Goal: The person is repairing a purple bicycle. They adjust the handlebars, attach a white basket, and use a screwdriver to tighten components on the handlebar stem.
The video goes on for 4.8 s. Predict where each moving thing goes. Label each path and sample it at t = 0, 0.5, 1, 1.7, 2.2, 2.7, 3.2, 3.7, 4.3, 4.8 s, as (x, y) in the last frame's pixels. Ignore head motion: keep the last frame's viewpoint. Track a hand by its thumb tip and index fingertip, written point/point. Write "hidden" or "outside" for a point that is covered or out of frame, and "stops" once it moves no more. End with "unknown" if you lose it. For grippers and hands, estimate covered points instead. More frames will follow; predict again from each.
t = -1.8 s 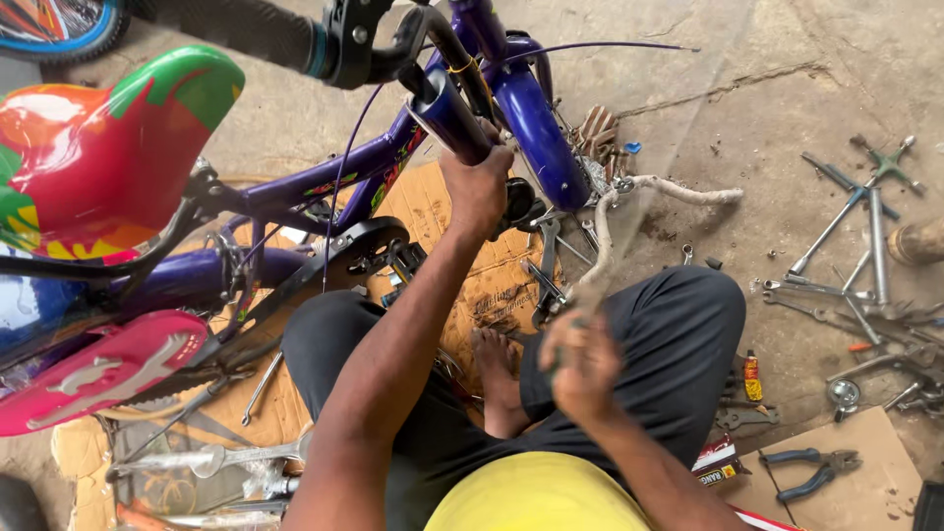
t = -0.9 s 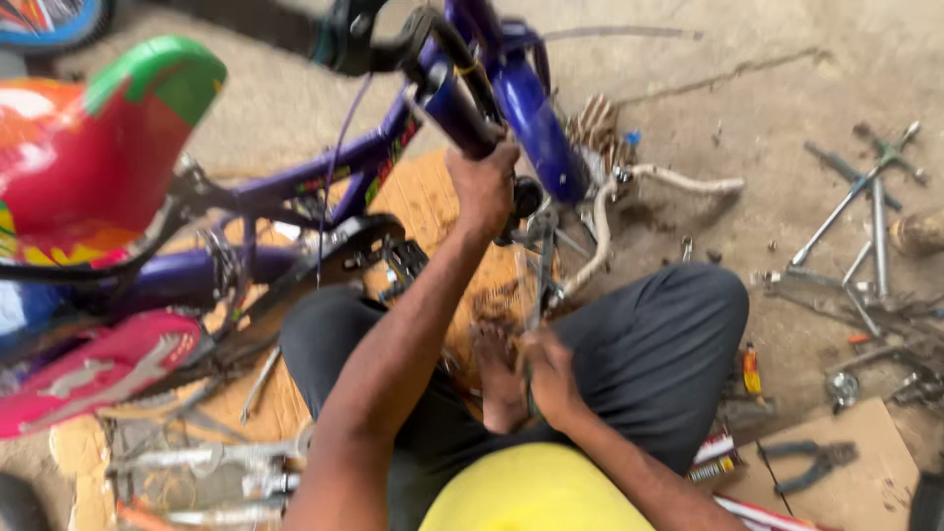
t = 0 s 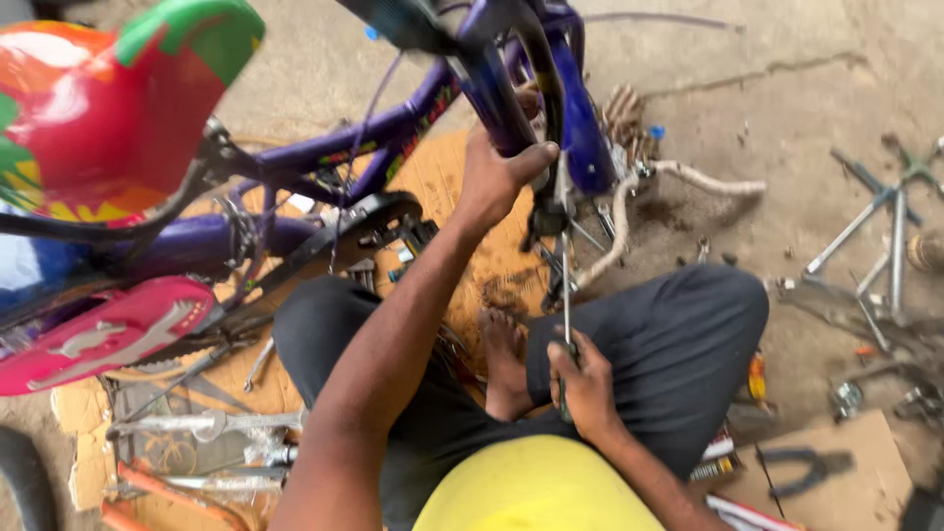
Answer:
black handlebar with purple pad: (499, 103) (511, 281) (592, 292) (506, 319) (492, 329) (512, 284) (604, 221) (542, 207) (578, 226) (404, 89)
long green-handled screwdriver: (566, 302) (675, 232) (717, 201) (591, 206) (598, 214) (657, 239) (764, 252) (766, 211) (627, 262) (542, 293)
black grip with blue rings: (389, 15) (556, 136) (631, 218) (472, 238) (440, 185) (591, 175) (860, 170) (784, 270) (645, 457) (482, 287)
black brake lever: (469, 30) (548, 215) (640, 284) (541, 296) (489, 269) (584, 257) (805, 245) (660, 319) (584, 417) (440, 275)
black brake lever: (546, 218) hidden hidden hidden hidden hidden hidden hidden hidden (551, 308)
left hand: (541, 155)/(527, 117) (555, 213)/(552, 200) (605, 295)/(611, 254) (499, 229)/(524, 207) (470, 135)/(470, 149) (501, 180)/(512, 172) (576, 217)/(618, 248) (563, 222)/(581, 235) (621, 319)/(592, 270) (453, 163)/(420, 138)
right hand: (560, 354)/(559, 341) (615, 313)/(627, 292) (642, 304)/(653, 274) (585, 256)/(574, 235) (543, 292)/(553, 273) (604, 290)/(605, 266) (734, 270)/(704, 250) (634, 291)/(613, 251) (570, 290)/(581, 272) (551, 256)/(539, 244)

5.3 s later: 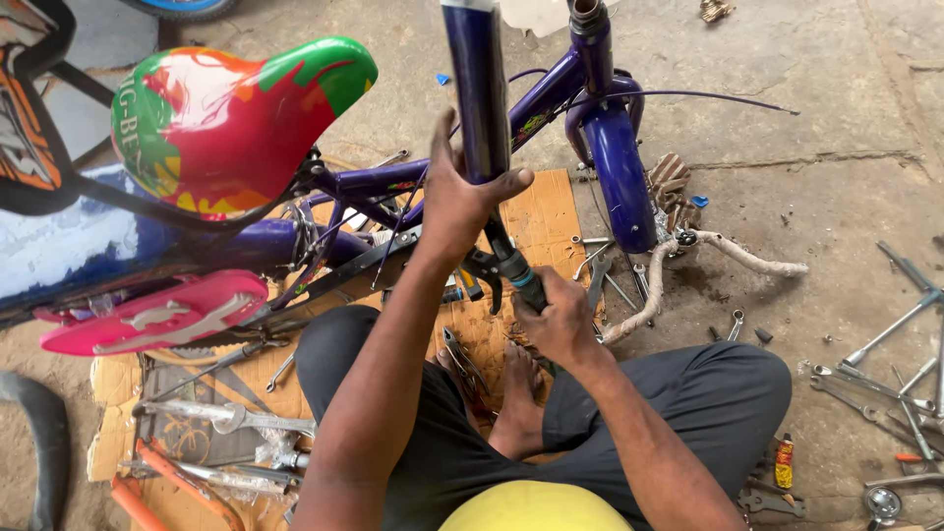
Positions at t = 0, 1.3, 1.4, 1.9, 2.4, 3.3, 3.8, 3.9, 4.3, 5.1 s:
black handlebar with purple pad: (479, 91) (437, 74) (460, 92) (603, 119) (563, 126) (467, 128) (462, 132) (460, 128) (460, 133) (471, 130)
long green-handled screwdriver: hidden (547, 318) (547, 318) (547, 318) (547, 318) (517, 296) (551, 303) (581, 312) (602, 345) (628, 322)
black grip with blue rings: (529, 291) (462, 294) stops
black brake lever: (484, 268) (490, 228) (505, 244) (552, 262) (524, 208) (472, 225) (471, 235) (470, 236) (474, 237) (478, 239)
left hand: (524, 175)/(463, 119) (502, 132)/(486, 123) (511, 148)/(495, 141) (561, 224)/(573, 167) (543, 223)/(540, 203) (493, 232)/(480, 220) (495, 238)/(481, 222) (492, 240)/(479, 225) (499, 242)/(482, 227) (499, 245)/(485, 233)
right hand: (515, 297)/(524, 279) (535, 312)/(550, 292) (542, 288)/(559, 264) (556, 289)/(563, 280) (579, 249)/(582, 257) (528, 343)/(535, 333) (586, 392)/(594, 350) (623, 417)/(636, 372) (677, 458)/(683, 415) (733, 420)/(726, 380)

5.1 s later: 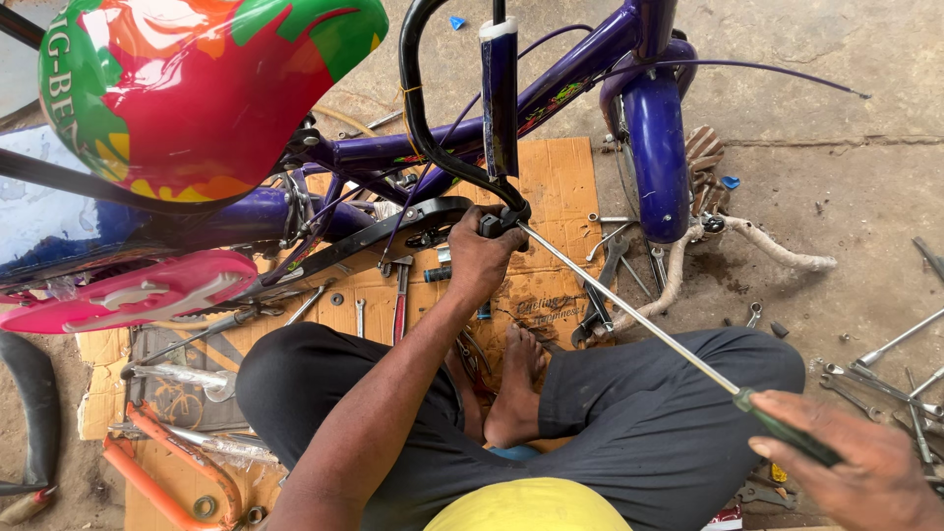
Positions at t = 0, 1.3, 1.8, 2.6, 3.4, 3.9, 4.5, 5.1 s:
black handlebar with purple pad: (500, 100) (497, 101) (485, 98) (491, 96) (485, 96) (487, 108) (469, 92) (479, 112)
long green-handled screwdriver: (671, 344) (689, 310) (669, 305) (673, 308) (667, 307) (708, 302) (662, 276) (498, 162)
black brake lever: (499, 223) (496, 222) (489, 219) (488, 215) (482, 216) (483, 224) (476, 213) (499, 232)
left hand: (521, 231)/(507, 216) (519, 231)/(503, 222) (515, 234)/(497, 218) (511, 227)/(494, 217) (507, 229)/(491, 218) (507, 229)/(489, 217) (509, 224)/(488, 214) (478, 197)/(519, 195)
right hand: (761, 440)/(758, 397) (804, 370)/(798, 354) (783, 381)/(784, 348) (778, 360)/(770, 361) (790, 358)/(775, 363) (815, 333)/(801, 310) (769, 342)/(761, 296) (478, 265)/(508, 205)

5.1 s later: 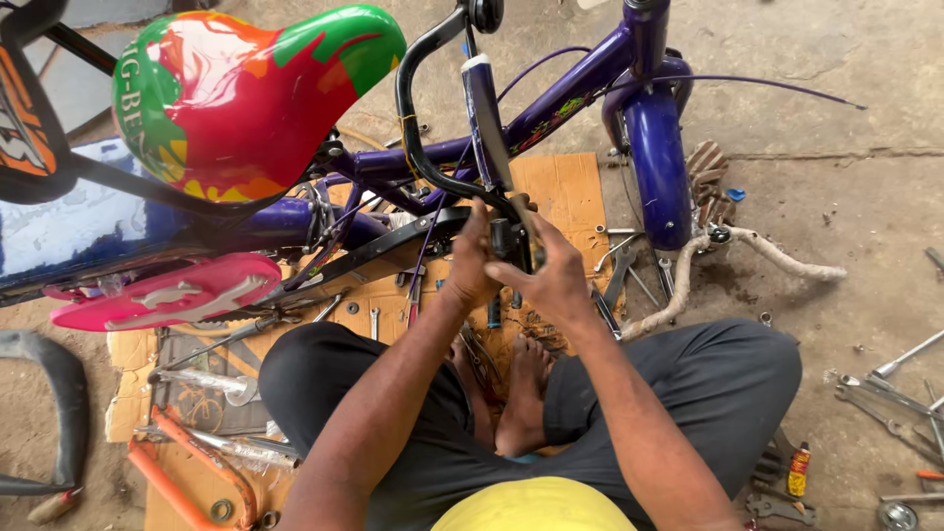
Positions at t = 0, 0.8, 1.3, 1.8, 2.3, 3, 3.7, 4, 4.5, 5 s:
black handlebar with purple pad: (487, 125) (506, 110) (520, 126) (497, 70) (548, 79) (594, 118) (612, 93) (616, 89) (614, 100) (634, 127)
long green-handled screwdriver: (501, 162) (484, 167) (559, 163) (600, 272) (590, 347) (585, 357) (589, 342) (802, 366) (582, 387) (580, 360)
black brake lever: (506, 239) (520, 235) (549, 252) (526, 211) (550, 223) (568, 245) (585, 226) (595, 242) (590, 255) (593, 272)
left hand: (486, 205)/(525, 203) (477, 152)/(500, 149) (502, 159)/(516, 152) (478, 163)/(468, 154) (505, 173)/(499, 162) (551, 184)/(548, 172) (561, 165)/(560, 157) (563, 165)/(561, 158) (569, 176)/(569, 160) (588, 175)/(585, 167)
right hand: (486, 270)/(514, 213) (509, 239)/(527, 234) (560, 247)/(555, 226) (597, 355)/(616, 293) (569, 394)/(587, 340) (591, 404)/(600, 352) (593, 383)/(601, 355) (638, 412)/(649, 388) (594, 378)/(593, 353) (588, 378)/(587, 351)

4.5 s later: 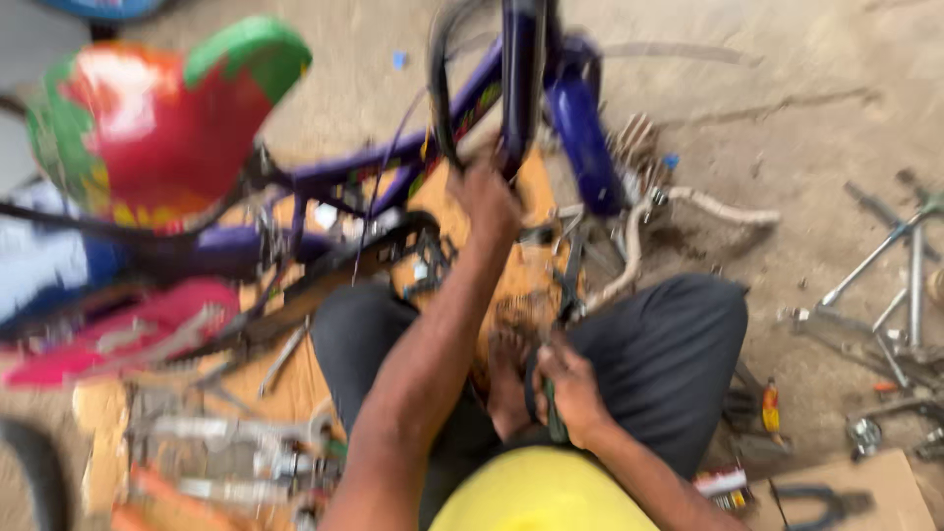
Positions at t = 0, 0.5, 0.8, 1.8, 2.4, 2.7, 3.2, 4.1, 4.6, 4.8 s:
black handlebar with purple pad: (521, 81) (546, 104) (533, 76) (518, 76) (515, 82) (583, 146) (897, 216) (815, 397) stops
long green-handled screwdriver: (543, 361) (539, 336) (671, 294) (532, 352) (521, 300) (530, 228) stops
paper-wrapped handlebar: (658, 196) (658, 196) (658, 196) (658, 196) (658, 196) (658, 196) (658, 196) (658, 196) (693, 170) (738, 146)
black brake lever: (534, 235) (540, 249) (542, 232) (530, 299) stops
left hand: (497, 161)/(494, 146) (516, 158)/(511, 150) (504, 156)/(497, 149) (499, 148)/(487, 139) (485, 167)/(475, 159) (510, 217)/(514, 200) (555, 220)/(547, 201) (534, 232)/(526, 228) (504, 223)/(494, 214) (522, 219)/(513, 206)
right hand: (553, 351)/(550, 327) (549, 352)/(547, 327) (571, 360)/(569, 340) (541, 346)/(535, 361) (525, 290)/(530, 280) (632, 224)/(587, 202) outside/(906, 199) (758, 324)/(761, 320) (653, 256)/(656, 260) (688, 256)/(695, 258)

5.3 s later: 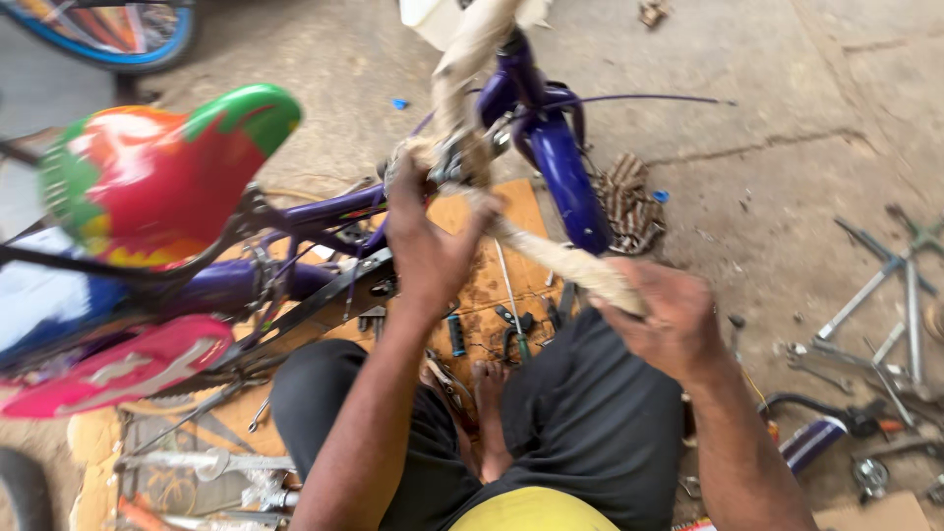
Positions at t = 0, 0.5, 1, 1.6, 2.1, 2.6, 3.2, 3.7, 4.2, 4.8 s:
paper-wrapped handlebar: (450, 170) (417, 237) (467, 232) (443, 246) (443, 257) (439, 252) (442, 254) (443, 245) (442, 255) (424, 252)
clear plastic wrap: (597, 276) (598, 342) (596, 309) (631, 370) (648, 326) (616, 373) (613, 381) (652, 301) (534, 292) (694, 267)
left hand: (501, 203)/(430, 153) (417, 177)/(416, 197) (550, 311)/(538, 257) (543, 319)/(557, 291) (540, 309)/(556, 279) (549, 310)/(560, 274) (547, 304)/(560, 271) (554, 303)/(569, 266) (540, 293)/(555, 259) (518, 295)/(532, 268)
right hand: (597, 297)/(611, 261) (588, 382)/(569, 362) (598, 334)/(610, 312) (625, 315)/(576, 363) (684, 291)/(658, 294) (620, 420)/(606, 405) (648, 397)/(633, 366) (653, 338)/(656, 332) (537, 325)/(530, 329) (685, 256)/(687, 254)

